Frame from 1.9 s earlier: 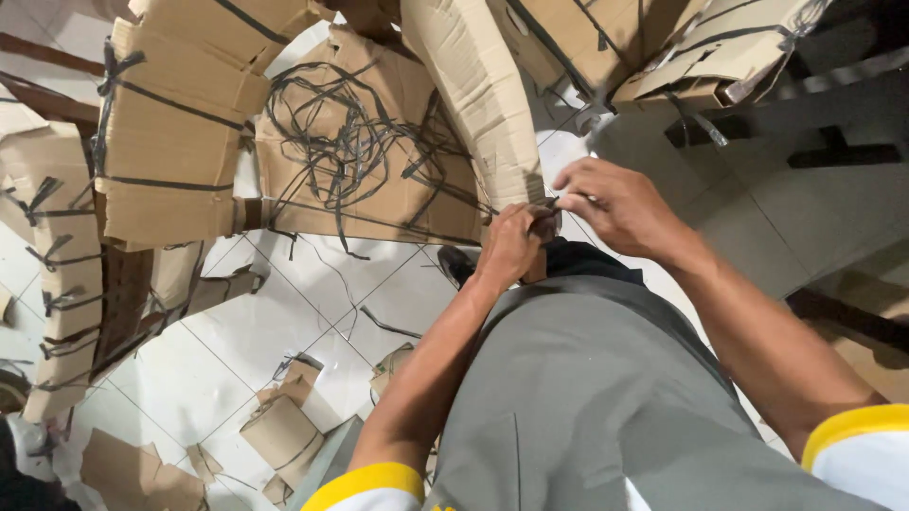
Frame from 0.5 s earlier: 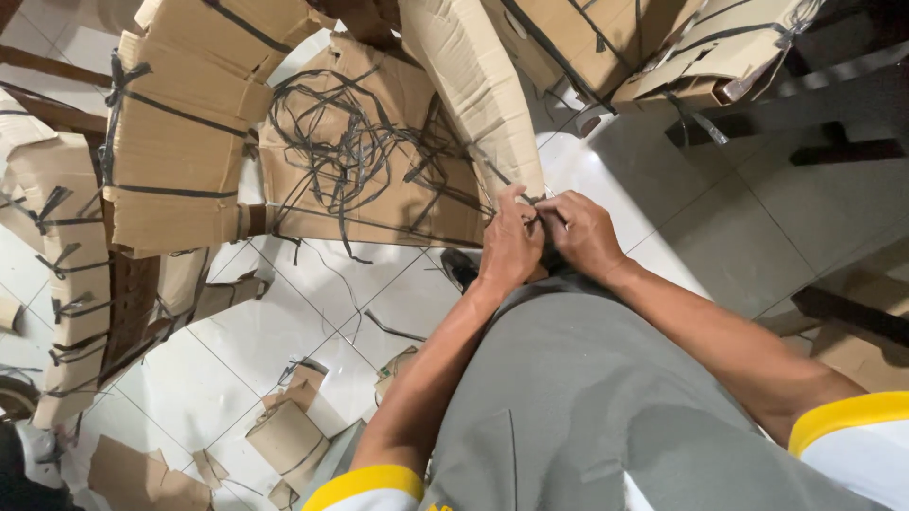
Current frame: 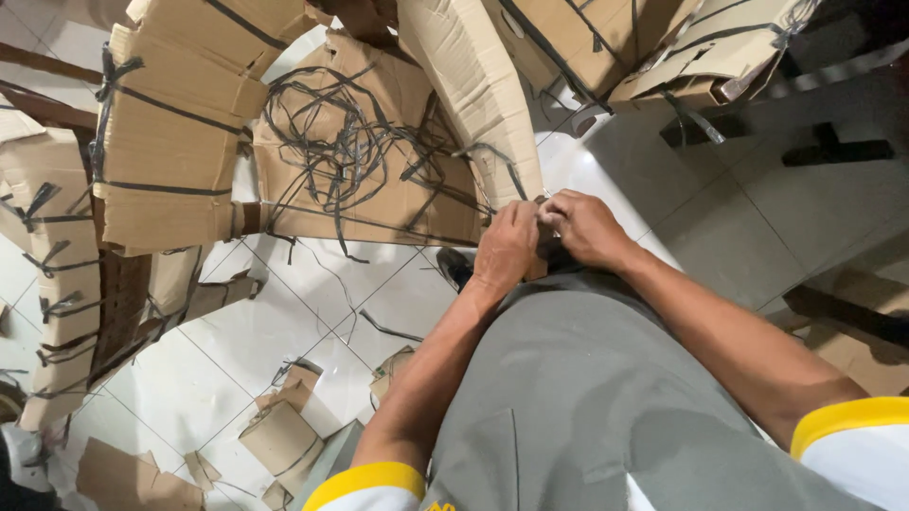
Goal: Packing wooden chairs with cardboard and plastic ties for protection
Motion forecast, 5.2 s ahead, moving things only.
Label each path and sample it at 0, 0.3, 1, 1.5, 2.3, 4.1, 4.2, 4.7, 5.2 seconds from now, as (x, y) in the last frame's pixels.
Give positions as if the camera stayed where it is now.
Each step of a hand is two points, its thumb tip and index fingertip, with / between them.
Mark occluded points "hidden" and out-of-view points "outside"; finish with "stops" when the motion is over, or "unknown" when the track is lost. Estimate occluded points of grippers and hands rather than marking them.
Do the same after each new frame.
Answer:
black plastic tie: (531, 203) (535, 210) (536, 207) (544, 210) (544, 214) (535, 225) stops
black plastic tie: hidden hidden hidden hidden hidden hidden (421, 186) (317, 149) (261, 110)
left hand: (532, 221)/(532, 205) (548, 230)/(536, 213) (543, 223)/(536, 230) (539, 231)/(532, 228) (519, 231)/(509, 219) (441, 203)/(432, 203) (431, 199)/(432, 203) (323, 156)/(327, 156) (214, 115)/(230, 119)
right hand: (543, 216)/(544, 218) (544, 214)/(542, 219) (547, 210)/(549, 212) (554, 199)/(561, 202) (557, 182)/(563, 178) (513, 130)/(534, 100) (514, 132)/(536, 103) (500, 109)/(530, 75) (314, 112)/(320, 143)

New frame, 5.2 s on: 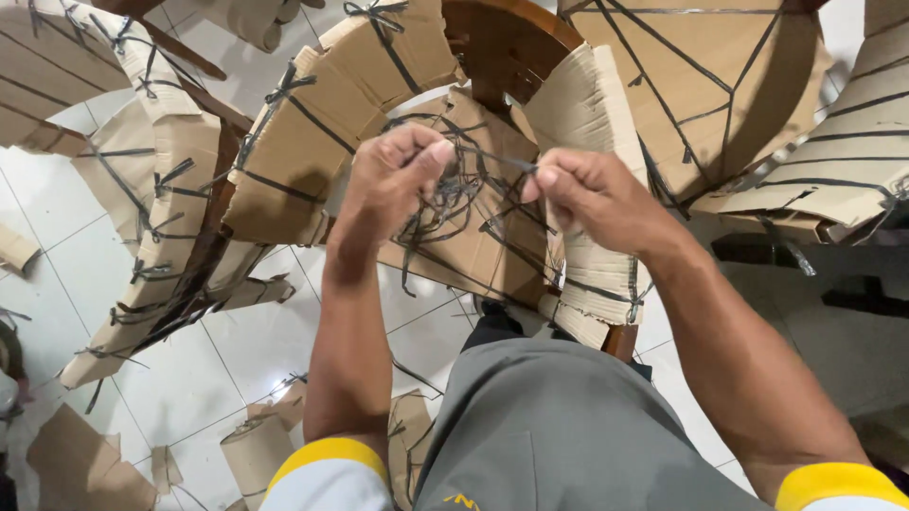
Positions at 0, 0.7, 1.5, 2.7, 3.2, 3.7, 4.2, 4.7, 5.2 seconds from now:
black plastic tie: (490, 158) (704, 300) (587, 300) hidden (574, 269) (612, 285) (631, 251) (646, 247) (662, 233)
left hand: (449, 152)/(453, 157) (507, 229)/(508, 248) (598, 278)/(612, 284) (561, 283)/(556, 291) (556, 279)/(550, 283) (549, 279)/(540, 282) (596, 249)/(583, 269) (646, 241)/(635, 251) (672, 226)/(673, 236)
right hand: (542, 172)/(528, 196) (908, 302)/(883, 309) (595, 325)/(586, 326) (703, 306)/(686, 298) (598, 266)/(583, 274) (620, 274)/(609, 272) (668, 245)/(646, 251) (666, 241)/(649, 262) (657, 238)/(648, 252)

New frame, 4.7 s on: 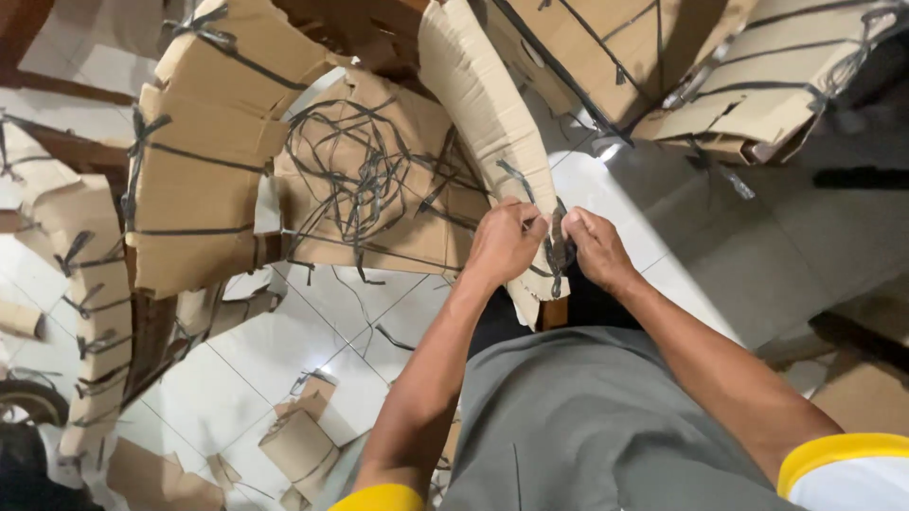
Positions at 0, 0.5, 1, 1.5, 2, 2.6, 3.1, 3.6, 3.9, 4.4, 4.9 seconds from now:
black plastic tie: (554, 224) (564, 208) (563, 202) (571, 184) (533, 154) (503, 194) (479, 231) (543, 183) (555, 172) (556, 212) (557, 215)
left hand: (546, 223)/(540, 234) (568, 202)/(573, 211) (559, 229)/(555, 208) (562, 205)/(560, 203) (525, 213)/(524, 210) (521, 214)/(525, 224) (510, 227)/(518, 235) (531, 221)/(533, 228) (552, 205)/(551, 208) (563, 220)/(571, 208) (557, 219)/(551, 231)
right hand: (576, 210)/(566, 235) (563, 212)/(558, 228) (570, 197)/(567, 220) (606, 171)/(595, 185) (584, 202)/(575, 206) (550, 256)/(546, 261) (498, 233)/(500, 251) (592, 208)/(575, 215) (589, 206)/(583, 205) (557, 221)/(574, 218) (567, 216)/(567, 210)

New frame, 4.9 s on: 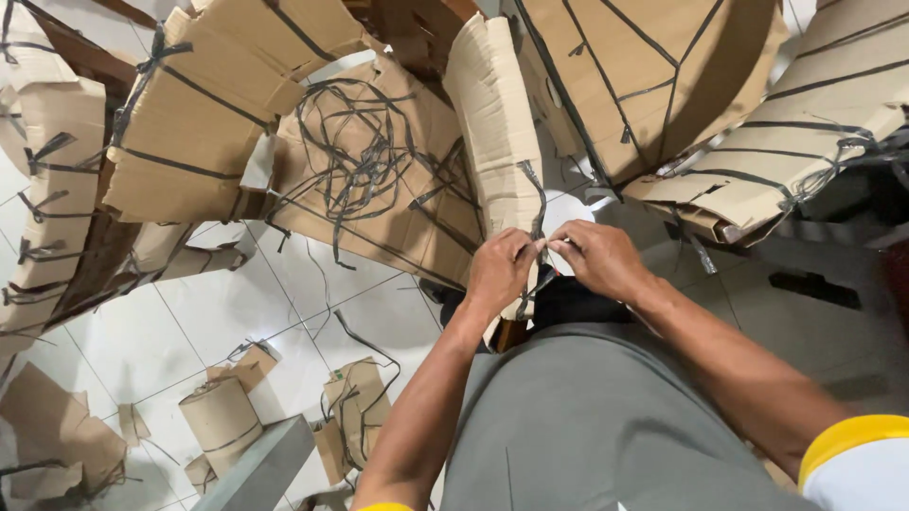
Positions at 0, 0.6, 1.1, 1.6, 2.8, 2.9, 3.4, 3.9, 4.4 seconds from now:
black plastic tie: (541, 241) (537, 226) (534, 218) (528, 220) (530, 248) (529, 246) (526, 249) (538, 252) (549, 249)
left hand: (540, 246)/(532, 255) (537, 239)/(524, 251) (532, 236)/(531, 248) (526, 226)/(524, 242) (532, 272)/(521, 265) (530, 269)/(522, 269) (505, 277)/(499, 276) (524, 253)/(533, 261) (525, 250)/(529, 258)
right hand: (550, 245)/(551, 239) (533, 215)/(552, 223) (543, 211)/(540, 185) (535, 253)/(533, 228) (533, 256)/(530, 262) (533, 256)/(531, 260) (545, 243)/(554, 248) (547, 248)/(551, 254) (578, 248)/(588, 256)

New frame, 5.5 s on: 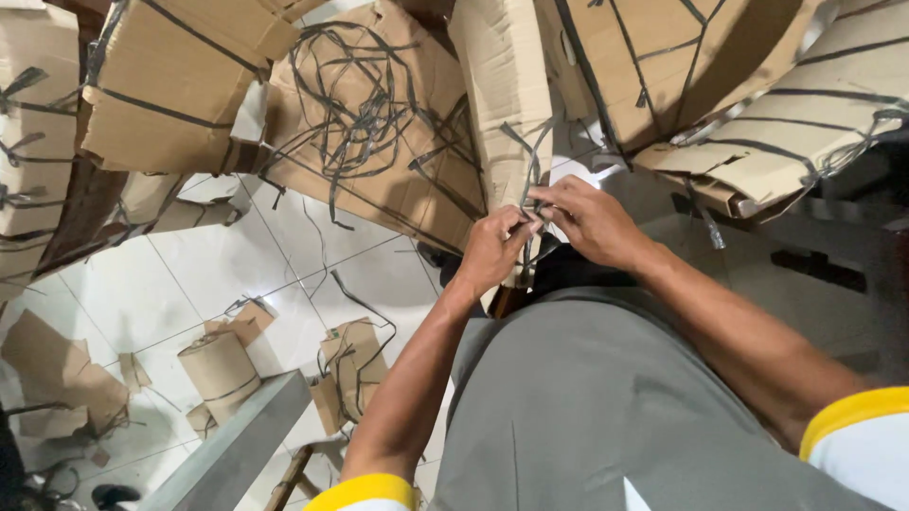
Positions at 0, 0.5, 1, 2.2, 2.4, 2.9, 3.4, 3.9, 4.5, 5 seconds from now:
left hand: (541, 225)/(536, 226) (536, 223)/(537, 217) (528, 211)/(524, 205) (527, 224)/(517, 208) (525, 224)/(515, 209) (524, 229)/(526, 216) (539, 233)/(525, 228) (534, 228)/(524, 236) (540, 228)/(530, 224) (531, 229)/(526, 237)
right hand: (547, 212)/(532, 198) (542, 211)/(524, 197) (533, 221)/(528, 210) (541, 218)/(534, 214) (540, 218)/(533, 215) (537, 223)/(539, 225) (535, 219)/(535, 223) (535, 217)/(538, 222) (538, 215)/(537, 221) (534, 211)/(544, 213)

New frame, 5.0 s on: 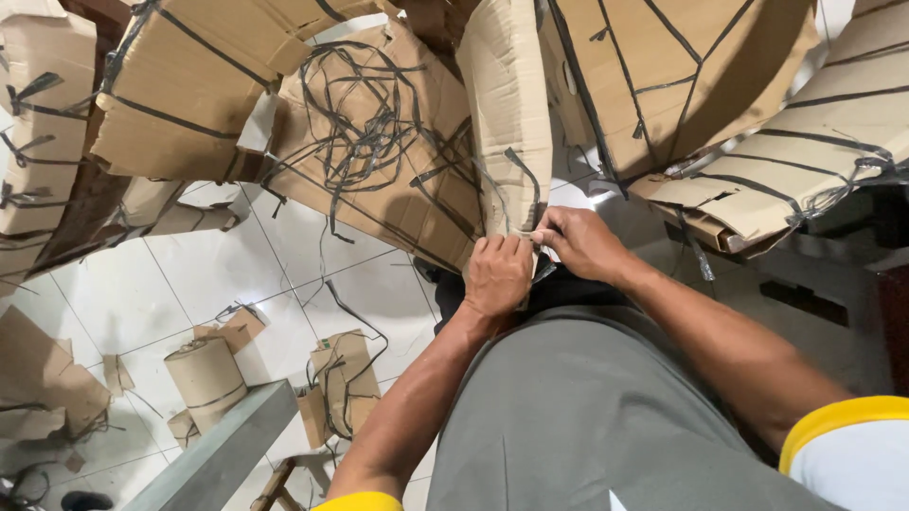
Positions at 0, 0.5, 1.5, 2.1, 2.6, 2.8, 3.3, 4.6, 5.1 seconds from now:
black plastic tie: hidden hidden hidden hidden hidden (374, 184) (328, 123) (379, 138) (343, 165)
folded light cardboard sheet: (508, 125) (508, 125) (514, 121) (508, 121) (495, 130) (491, 128) (501, 142) (441, 190) (441, 190)
left hand: (529, 251)/(523, 259) (523, 260)/(517, 263) (544, 229)/(543, 176) (565, 225)/(550, 189) (392, 194)/(387, 187) (391, 190)/(386, 203) (327, 128)/(326, 146) (285, 147)/(299, 173) (223, 107)/(257, 135)
right hand: (533, 234)/(542, 236) (541, 223)/(552, 229) (549, 177)/(550, 155) (519, 117)/(560, 89) (523, 110)/(552, 86) (519, 109)/(551, 83) (529, 117)/(562, 93) (471, 125)/(469, 140) (453, 192)/(451, 209)

